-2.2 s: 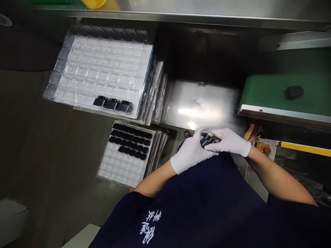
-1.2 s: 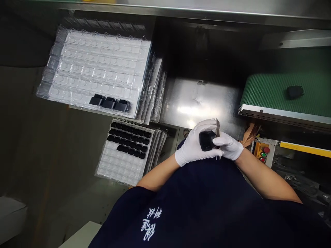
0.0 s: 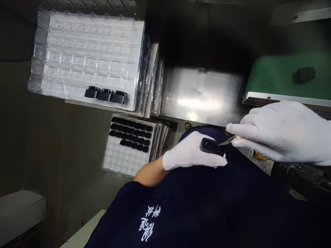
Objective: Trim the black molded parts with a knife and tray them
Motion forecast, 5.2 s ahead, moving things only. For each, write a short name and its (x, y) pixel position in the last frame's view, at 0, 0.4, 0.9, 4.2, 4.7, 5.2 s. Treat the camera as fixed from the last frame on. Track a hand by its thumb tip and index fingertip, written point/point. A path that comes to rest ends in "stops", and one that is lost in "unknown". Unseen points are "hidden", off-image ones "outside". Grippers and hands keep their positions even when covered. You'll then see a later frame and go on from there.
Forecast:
metal trimming knife: (234, 139) (230, 140) (222, 144) (222, 145) (225, 144) (229, 143)
black molded part: (212, 147) (213, 150) (215, 155) (217, 157) (214, 153) (213, 145)
left hand: (228, 166)/(226, 160) (231, 170)/(225, 163) (235, 180)/(227, 173) (234, 184)/(218, 176) (233, 172)/(218, 167) (234, 162)/(216, 157)
right hand: (236, 142)/(236, 136) (237, 142)/(259, 145) (233, 143)/(260, 147) (235, 117)/(247, 133) unknown

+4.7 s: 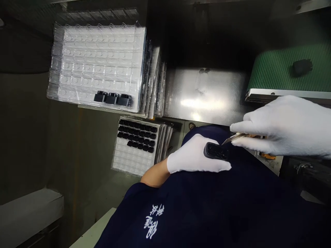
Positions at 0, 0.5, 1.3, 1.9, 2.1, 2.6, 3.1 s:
metal trimming knife: (228, 142) (231, 140) outside (276, 98) (257, 104) (229, 113) (229, 113)
black molded part: (217, 152) (214, 144) (273, 115) (330, 86) stops
left hand: (234, 168)/(219, 164) (235, 159)/(217, 154) (256, 134)/(251, 129) (252, 134)/(249, 132) (241, 132)/(237, 129) (222, 131)/(220, 128) (246, 123)/(238, 124)

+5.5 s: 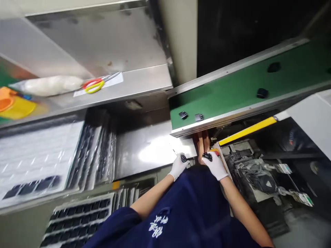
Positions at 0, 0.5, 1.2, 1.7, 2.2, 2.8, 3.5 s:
black molded part: (199, 117) (199, 117) (195, 118) (195, 119) (210, 133) (284, 209) (303, 222)
black molded part: (183, 115) (183, 115) (181, 116) (182, 120) (179, 115) (270, 160) hidden
black molded part: (184, 158) (149, 156) (149, 157) (149, 157) (149, 157) hidden hidden
black molded part: (207, 156) (188, 155) (161, 154) (161, 154) (161, 154) hidden hidden
left hand: (189, 162)/(185, 156) (152, 161)/(148, 152) (174, 116)/(178, 110) (177, 122)/(182, 120) (180, 119)/(181, 116) (268, 164)/(274, 160) (277, 171)/(281, 169)

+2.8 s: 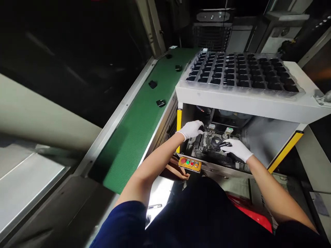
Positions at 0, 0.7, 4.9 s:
black molded part: (226, 145) (235, 140) hidden
left hand: (201, 132)/(202, 127) (211, 129)/(212, 125) (158, 186)/(162, 198)
right hand: (220, 148)/(221, 145) (232, 142)/(231, 140) (179, 186)/(174, 183)

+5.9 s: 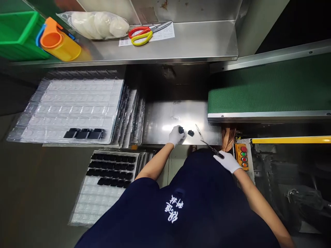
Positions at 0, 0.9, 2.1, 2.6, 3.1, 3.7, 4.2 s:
black molded part: hidden (193, 143) (185, 139) (180, 135) (172, 131) stops
black molded part: (191, 133) (191, 133) (191, 133) (191, 133) (191, 133) (200, 136) (202, 140)
right hand: (214, 155)/(218, 158) (216, 156)/(218, 158) (215, 159)/(219, 162) (217, 159)/(220, 160) (220, 159)/(222, 161) stops

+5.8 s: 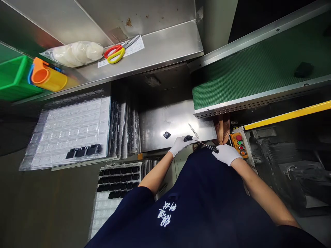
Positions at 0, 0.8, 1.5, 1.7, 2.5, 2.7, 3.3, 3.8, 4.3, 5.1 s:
black molded part: (188, 138) (182, 135) (166, 130) (161, 129) (167, 129) (162, 129) (160, 132) (157, 130) (148, 132) (147, 132)
black air gun with long nozzle: (213, 148) (218, 148) (212, 141) hidden hidden hidden hidden hidden hidden hidden
left hand: (193, 141)/(190, 141) (181, 132)/(185, 135) (166, 128)/(172, 134) (164, 125)/(170, 133) (176, 127)/(175, 136) (173, 127)/(171, 137) (174, 138)/(169, 139) (172, 136)/(173, 136) (165, 141)/(166, 146) (163, 142)/(164, 147)
right hand: (214, 152)/(216, 154) (215, 152)/(216, 151) (208, 139)/(209, 140) (205, 139)/(206, 139) (178, 130)/(180, 134) (170, 130)/(176, 135) (168, 132)/(174, 136) (170, 128)/(176, 140) (155, 142)/(170, 145) (158, 143)/(170, 146)

